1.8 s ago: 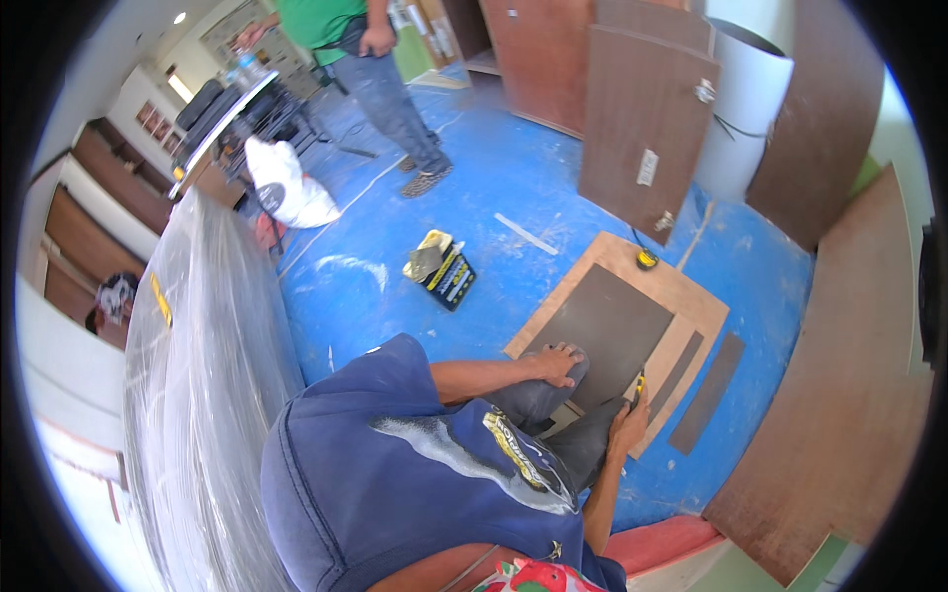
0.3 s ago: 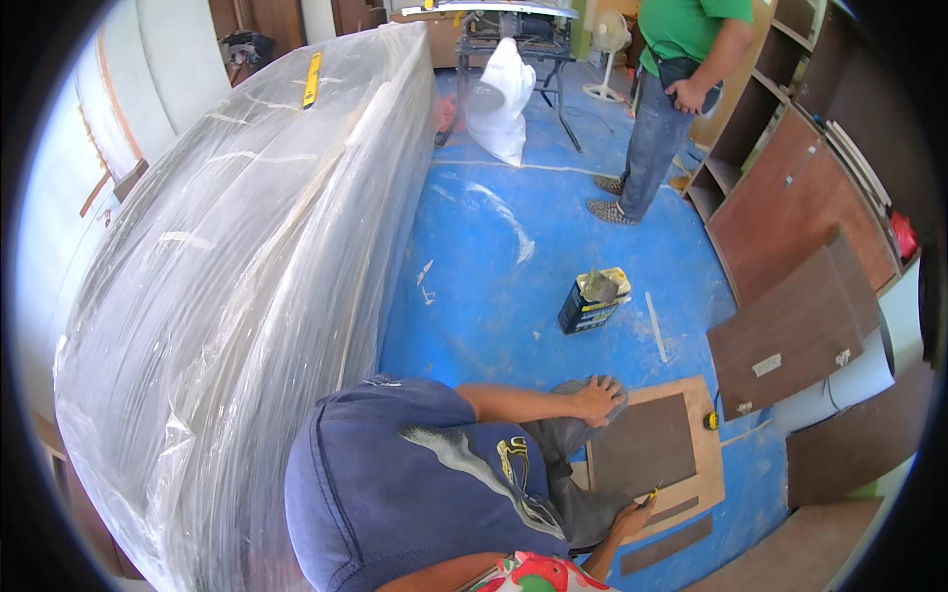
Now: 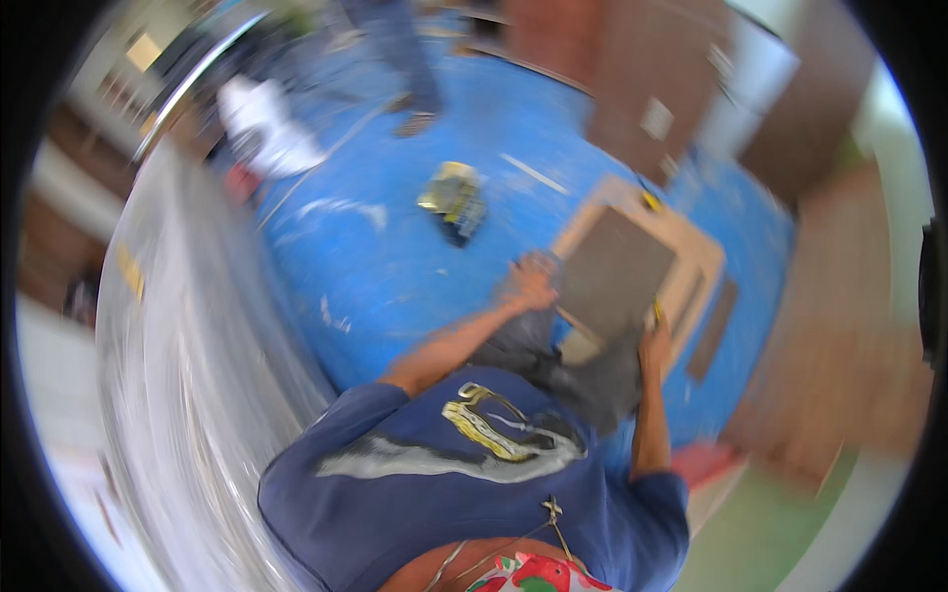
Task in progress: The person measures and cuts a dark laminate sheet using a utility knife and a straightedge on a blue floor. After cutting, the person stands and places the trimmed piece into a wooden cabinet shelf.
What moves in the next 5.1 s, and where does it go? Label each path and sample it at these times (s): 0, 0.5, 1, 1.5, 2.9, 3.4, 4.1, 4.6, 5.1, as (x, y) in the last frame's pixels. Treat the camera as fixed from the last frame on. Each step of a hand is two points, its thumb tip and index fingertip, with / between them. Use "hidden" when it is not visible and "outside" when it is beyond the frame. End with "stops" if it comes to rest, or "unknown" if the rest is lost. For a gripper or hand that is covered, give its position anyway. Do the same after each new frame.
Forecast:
yellow utility knife: (656, 314) (674, 333) (691, 311) (704, 292) (704, 285) (698, 294) (690, 318) (672, 344) (658, 371)
light wooden straightedge strip: (673, 290) (673, 290) (667, 306) (663, 314) (662, 318) (661, 321) (658, 323) stops
left hand: (554, 295)/(550, 261) (575, 308)/(585, 284) (650, 326)/(674, 304) (640, 330)/(671, 312) stops
right hand: (651, 329)/(663, 310) (655, 343)/(678, 334) (688, 312)/(701, 310) (692, 299)/(703, 298) (698, 292)/(698, 292) (691, 300)/(696, 301) (679, 324)/(686, 324) (665, 349)/(674, 344) (647, 376)/(661, 371)

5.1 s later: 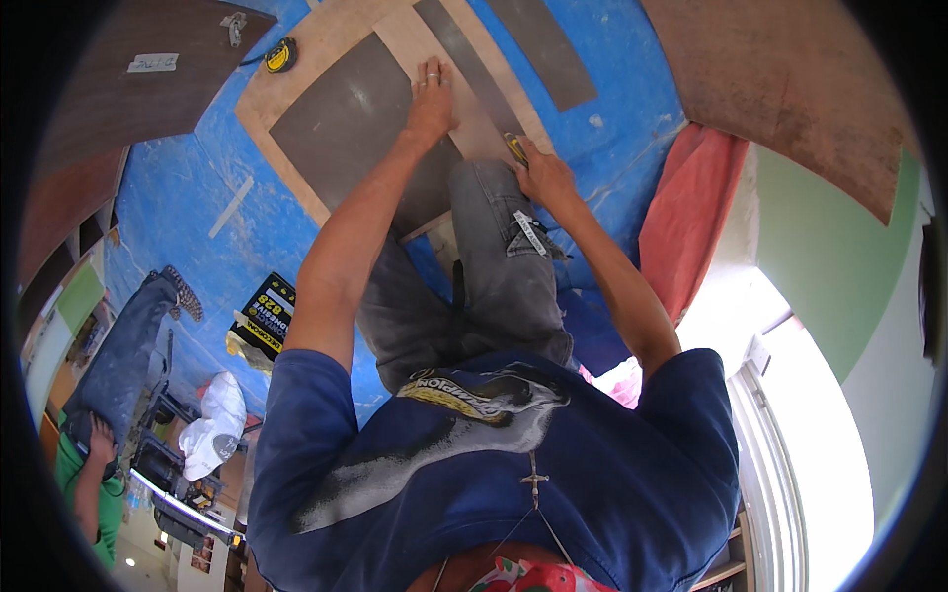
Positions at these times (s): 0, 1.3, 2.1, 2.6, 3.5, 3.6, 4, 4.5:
yellow utility knife: (515, 148) (538, 198) (572, 216) (573, 196) (574, 151) (539, 104) (435, 16) (431, 16)
left hand: (453, 123)/(444, 64) (454, 123)/(443, 61) (455, 119)/(443, 61) (455, 121)/(444, 63) (435, 100)/(425, 37) stops
right hand: (515, 164)/(521, 134) (544, 220)/(547, 191) (513, 138)/(529, 113) (515, 126)/(518, 118) (560, 169)/(578, 153) (527, 114)/(546, 97) (441, 30)/(452, 18) (437, 34)/(450, 17)

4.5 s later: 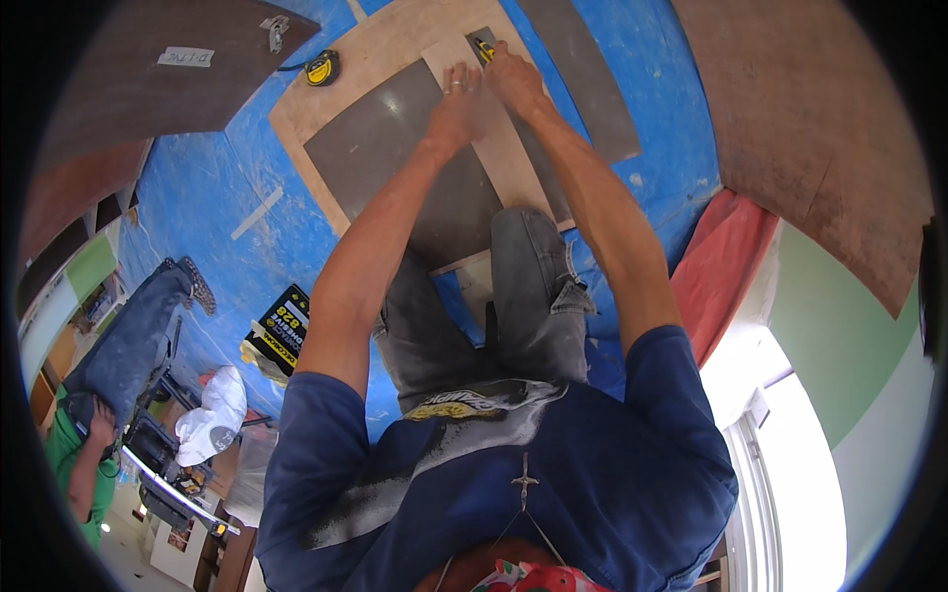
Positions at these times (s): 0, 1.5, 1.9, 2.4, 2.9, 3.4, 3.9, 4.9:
yellow utility knife: (484, 50) (480, 53) (489, 71) (504, 97) (514, 119) hidden hidden (566, 237)
right hand: (487, 69)/(502, 52) (481, 76)/(496, 62) (497, 85)/(506, 75) (515, 111)/(518, 97) (527, 134)/(528, 124) (539, 159)/(541, 151) (549, 194)/(547, 177) (571, 256)/(575, 230)

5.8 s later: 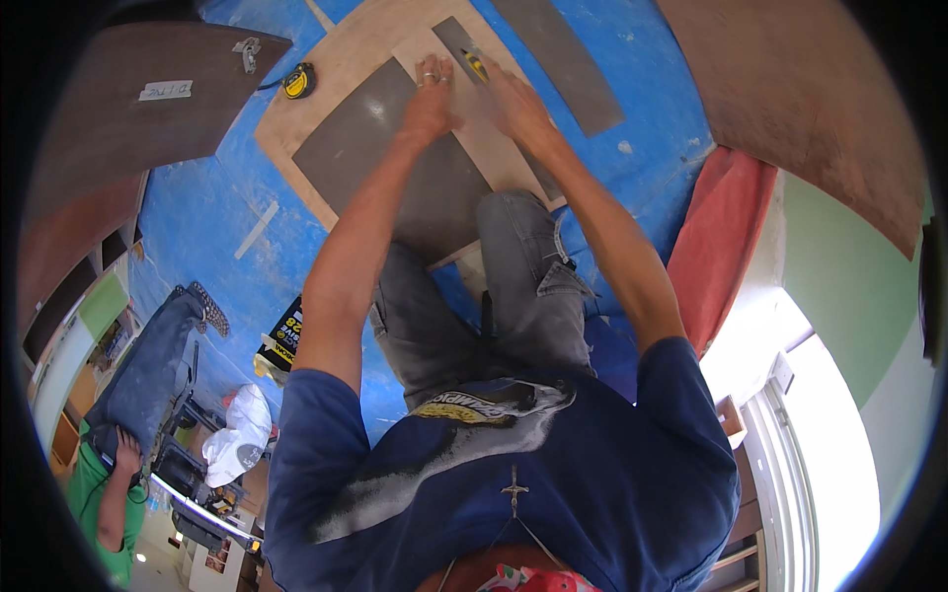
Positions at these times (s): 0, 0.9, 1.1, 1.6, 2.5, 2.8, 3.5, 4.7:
yellow utility knife: (474, 64) (446, 44) (443, 43) (445, 38) (464, 66) (479, 85) hidden (557, 213)
right hand: (482, 94)/(489, 64) (450, 63)/(456, 37) (448, 64)/(451, 39) (439, 62)/(452, 41) (472, 86)/(471, 65) (492, 111)/(486, 83) (520, 163)/(520, 127) (568, 241)/(568, 204)

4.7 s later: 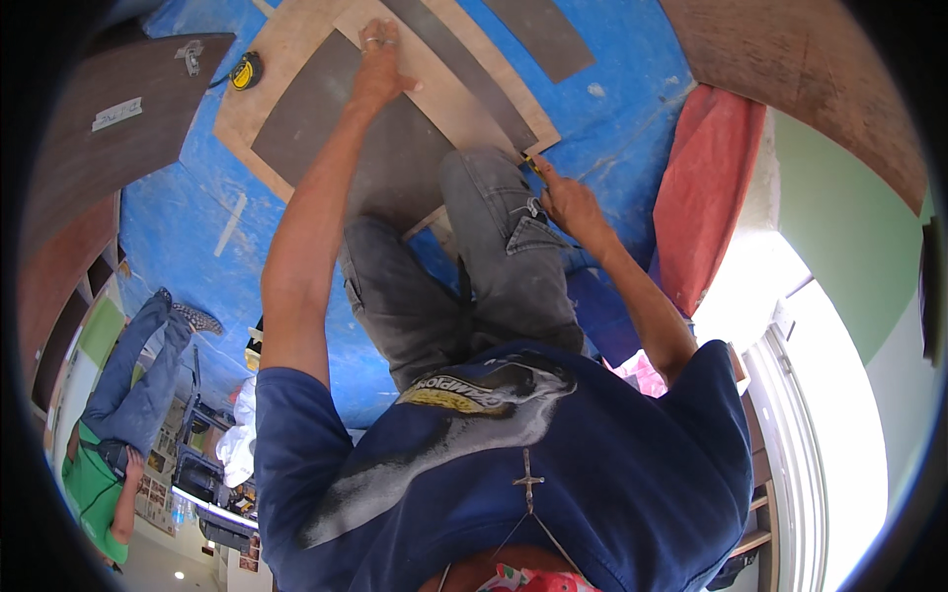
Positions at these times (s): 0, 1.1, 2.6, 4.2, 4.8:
yellow utility knife: (530, 164) hidden (444, 218) stops
light wooden straightedge strip: (438, 89) (434, 88) (605, 59) (593, 66) (593, 66)
dark laminate sheet: (376, 138) (376, 138) (391, 114) (354, 133) (358, 133)
left hand: (418, 83)/(391, 19) (417, 85)/(391, 20) (368, 29)/(351, 5) (345, 33)/(360, 26) (351, 28)/(348, 19)
right hand: (544, 193)/(540, 154) (518, 133)/(525, 102) (598, 101)/(644, 81) (385, 38)/(381, 25) (390, 48)/(416, 33)

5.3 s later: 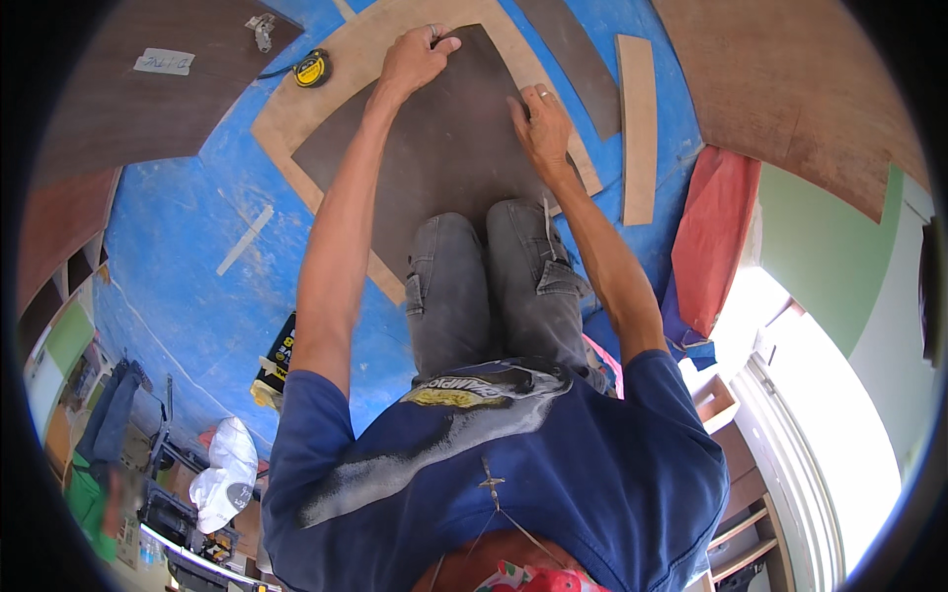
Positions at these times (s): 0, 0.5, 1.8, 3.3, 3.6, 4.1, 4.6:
yellow utility knife: (589, 233) (589, 233) (589, 233) (665, 299) (622, 324) (578, 247) (541, 195)
dark laminate sheet: (438, 151) (442, 150) (450, 142) (447, 166) (443, 188) (447, 206) (436, 205)
left hand: (454, 41)/(445, 35) (490, 45)/(465, 40) (508, 51)/(510, 29) (445, 56)/(442, 31) (445, 84)/(443, 51) (447, 105)/(441, 77) (440, 92)/(434, 75)
right hand: (508, 104)/(526, 102) (519, 123)/(521, 103) (534, 119)/(540, 105) (654, 261)/(659, 228) (622, 288)/(623, 230) (572, 240)/(578, 190) (544, 200)/(547, 152)

